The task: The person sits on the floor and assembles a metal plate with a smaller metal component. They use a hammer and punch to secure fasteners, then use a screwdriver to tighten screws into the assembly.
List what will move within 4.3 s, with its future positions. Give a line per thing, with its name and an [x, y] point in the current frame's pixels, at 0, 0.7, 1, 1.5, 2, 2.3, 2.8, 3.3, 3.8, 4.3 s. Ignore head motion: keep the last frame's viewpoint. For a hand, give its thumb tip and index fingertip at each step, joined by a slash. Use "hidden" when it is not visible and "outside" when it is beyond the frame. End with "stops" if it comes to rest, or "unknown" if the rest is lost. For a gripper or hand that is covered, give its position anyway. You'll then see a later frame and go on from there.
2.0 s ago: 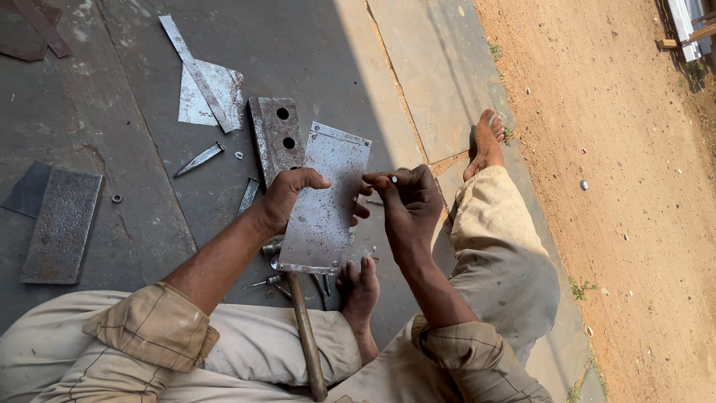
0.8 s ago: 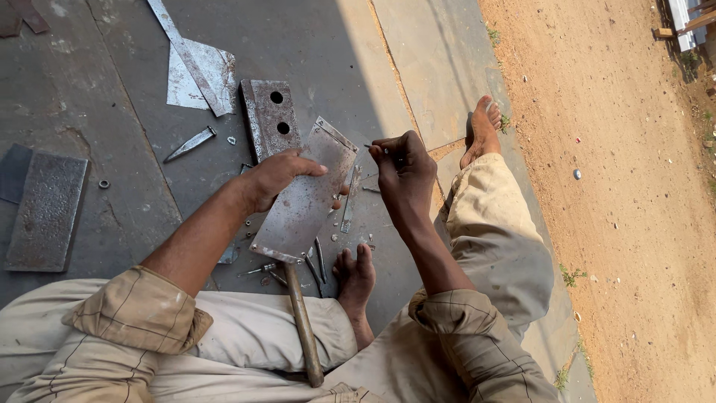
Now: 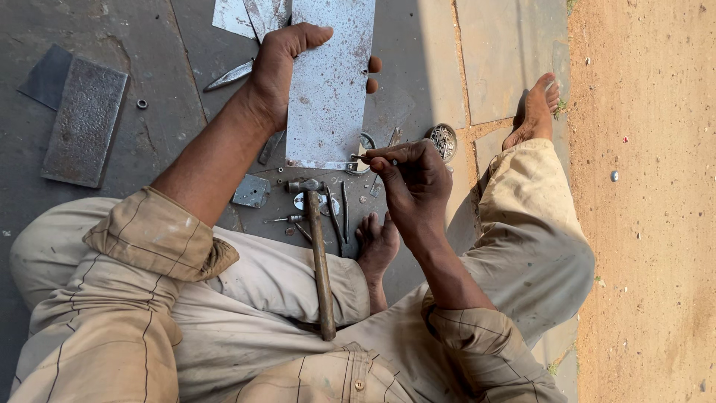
rectangular metal plate with corner holes: [329, 78] [338, 58] [334, 49] [333, 56] [337, 57] [341, 52] [377, 59] [365, 49] [355, 55] [349, 43]
thin metal nail: [362, 157] [392, 130] [400, 122] [393, 126] [400, 132] [403, 129] [420, 154] [475, 163] [389, 179] [378, 178]
left hand: [322, 34]/[366, 43] [347, 71]/[391, 50] [346, 74]/[396, 51] [344, 85]/[392, 76] [342, 79]/[392, 74] [351, 78]/[401, 73] [380, 94]/[431, 87] [380, 84]/[437, 70] [368, 82]/[430, 59] [367, 81]/[428, 55]
right hand: [378, 158]/[391, 160] [417, 122]/[429, 129] [417, 123]/[428, 129] [392, 128]/[407, 140] [400, 128]/[413, 142] [403, 129]/[418, 143] [426, 152]/[438, 168] [473, 176]/[492, 184] [409, 191]/[425, 194] [400, 186]/[419, 196]

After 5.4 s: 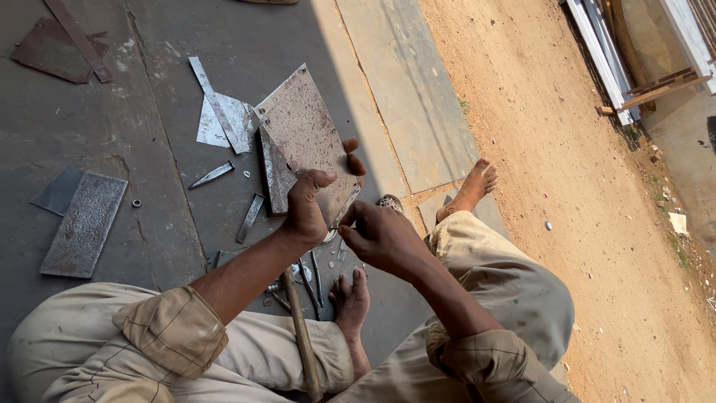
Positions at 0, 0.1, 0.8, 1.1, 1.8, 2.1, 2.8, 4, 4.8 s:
rectangular metal plate with corner holes: [307, 141] [300, 137] [286, 121] [273, 128] [279, 126] [243, 137] [281, 155] [298, 186] [300, 173]
ball-peen hammer: [300, 325] [300, 325] [300, 325] [300, 325] [300, 325] [300, 325] [300, 325] [308, 303] [392, 219]
pointed steel punch: [211, 175] [211, 175] [211, 175] [211, 175] [211, 175] [211, 175] hidden hidden [299, 177]
left hand: [328, 175]/[351, 146] [322, 172]/[345, 142] [309, 154]/[333, 129] [296, 152]/[322, 129] [300, 157]/[304, 135] [252, 147]/[254, 149] [248, 168]/[235, 151] [291, 179]/[291, 186] [299, 189]/[294, 183]
right hand: [344, 230]/[350, 227] [339, 226]/[345, 226] [326, 208]/[332, 213] [322, 214]/[328, 215] [310, 203]/[317, 202] [297, 252]/[299, 249] [273, 271]/[280, 267] [296, 305]/[299, 311] [346, 245]/[352, 242]

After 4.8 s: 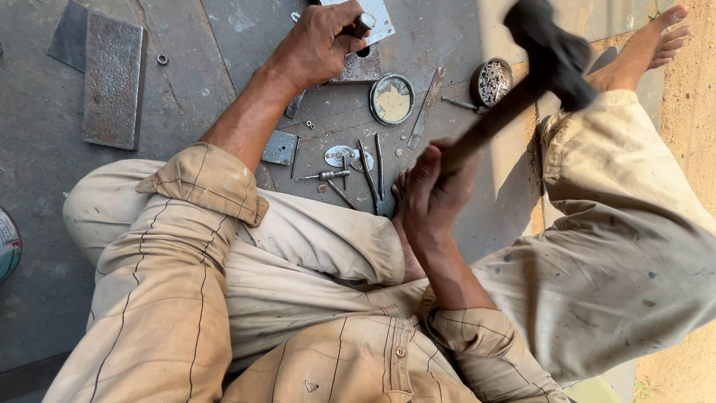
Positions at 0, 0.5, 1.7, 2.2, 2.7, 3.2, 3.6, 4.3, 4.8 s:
rectangular metal plate with corner holes: [369, 13] [353, 4] [363, 25] [366, 31] [362, 20] [359, 8] [335, 5] [348, 39] [346, 41]
ball-peen hammer: [498, 114] [400, 82] [443, 91] [430, 89] [470, 106] [387, 114] [400, 112] [431, 61] [363, 63]
pointed steel punch: [362, 23] [361, 26] hidden hidden hidden hidden hidden [308, 2] outside
left hand: [365, 41]/[358, 31] [361, 40]/[359, 29] [334, 8]/[320, 11] [336, 15]/[322, 19] unknown
right hand: [418, 143]/[428, 138] [400, 132]/[411, 141] [409, 155]/[409, 167] [397, 153]/[400, 165] [401, 151]/[404, 165] [376, 154]/[380, 173] [387, 149]/[383, 169] [388, 117]/[393, 124] [366, 112]/[379, 131]

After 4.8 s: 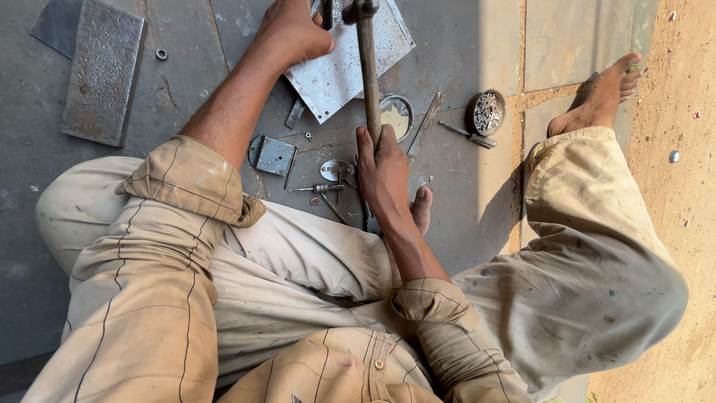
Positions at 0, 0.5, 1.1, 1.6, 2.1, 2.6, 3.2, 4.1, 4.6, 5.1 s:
rectangular metal plate with corner holes: [348, 56] [320, 80] [308, 84] [301, 86] [301, 86] [301, 86] [308, 51] [285, 60] [288, 51] [299, 75]
ball-peen hammer: [370, 84] [379, 111] [429, 92] [383, 92] [379, 97] [376, 99] [386, 108] [385, 117] [419, 126] [382, 154]
pointed steel punch: [327, 13] [299, 22] [310, 10] [312, 8] [314, 8] [313, 10] hidden hidden hidden [304, 28]
left hand: [323, 45]/[313, 22] [304, 67]/[283, 49] [318, 57]/[295, 24] [321, 54]/[298, 20] [319, 54]/[298, 23] [320, 47]/[302, 20] [323, 19]/[302, 5] [308, 28]/[286, 3] [305, 23]/[284, 8] [308, 57]/[295, 35]
right hand: [366, 130]/[376, 149] [369, 149]/[377, 166] [392, 146]/[388, 161] [364, 137]/[372, 159] [364, 135]/[370, 156] [367, 139]/[377, 160] [378, 151]/[384, 169] [374, 148]/[375, 171] [398, 177]/[386, 206] [372, 189]/[370, 216]

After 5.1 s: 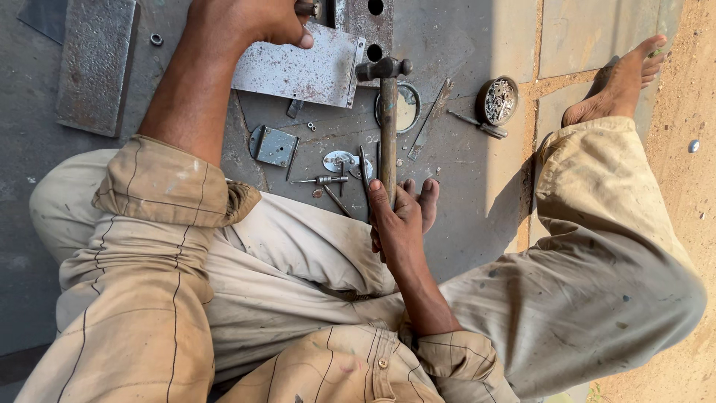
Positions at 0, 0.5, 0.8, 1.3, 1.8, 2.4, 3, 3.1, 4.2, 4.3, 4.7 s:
rectangular metal plate with corner holes: [293, 64] [312, 43] [333, 30] [364, 17] outside stops
ball-peen hammer: [388, 146] [380, 145] [385, 142] [392, 130] [394, 124] [416, 126] [417, 114] [431, 119] [444, 118] [429, 124] [410, 123]
pointed steel punch: [307, 9] hidden hidden hidden hidden [369, 15] [377, 27] [373, 18] [380, 35] [373, 37] [373, 40]
left hand: [311, 40]/[298, 16] [274, 3]/[266, 10] [281, 6]/[279, 13] [340, 4]/[324, 6] unknown
right hand: [377, 182]/[375, 209] [371, 175]/[367, 196] [377, 170]/[371, 194] [379, 166]/[375, 189] [381, 155]/[377, 177] [404, 163]/[397, 189] [403, 172]/[409, 190] [409, 172]/[407, 192] [411, 174]/[411, 193] [410, 171]/[414, 186] [402, 169]/[408, 183]

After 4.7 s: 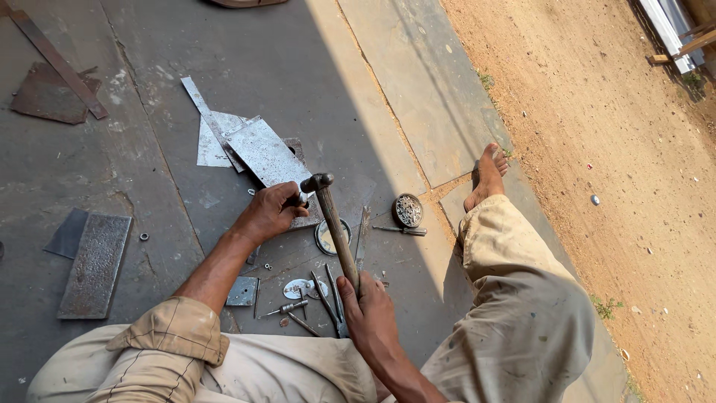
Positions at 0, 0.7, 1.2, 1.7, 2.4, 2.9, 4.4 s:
rectangular metal plate with corner holes: [270, 158] [270, 158] [279, 170] [283, 179] [284, 178] [279, 174] [381, 261]
ball-peen hammer: [338, 244] [334, 241] [330, 236] [347, 224] [381, 231] [318, 297] [307, 333]
pointed steel punch: [300, 200] [286, 183] [267, 169] [250, 176] [251, 176] [248, 172] [324, 266]
left hand: [308, 211]/[294, 200] [296, 192]/[294, 191] [281, 176]/[272, 174] [280, 187]/[257, 179] [281, 187]/[258, 177] [275, 180]/[252, 173] [321, 281]/[325, 279]
right hand: [342, 278]/[353, 289] [336, 275]/[349, 294] [332, 268]/[342, 282] [346, 268]/[351, 286] [355, 282]/[353, 292] [321, 321]/[326, 347] [408, 279]/[398, 277]

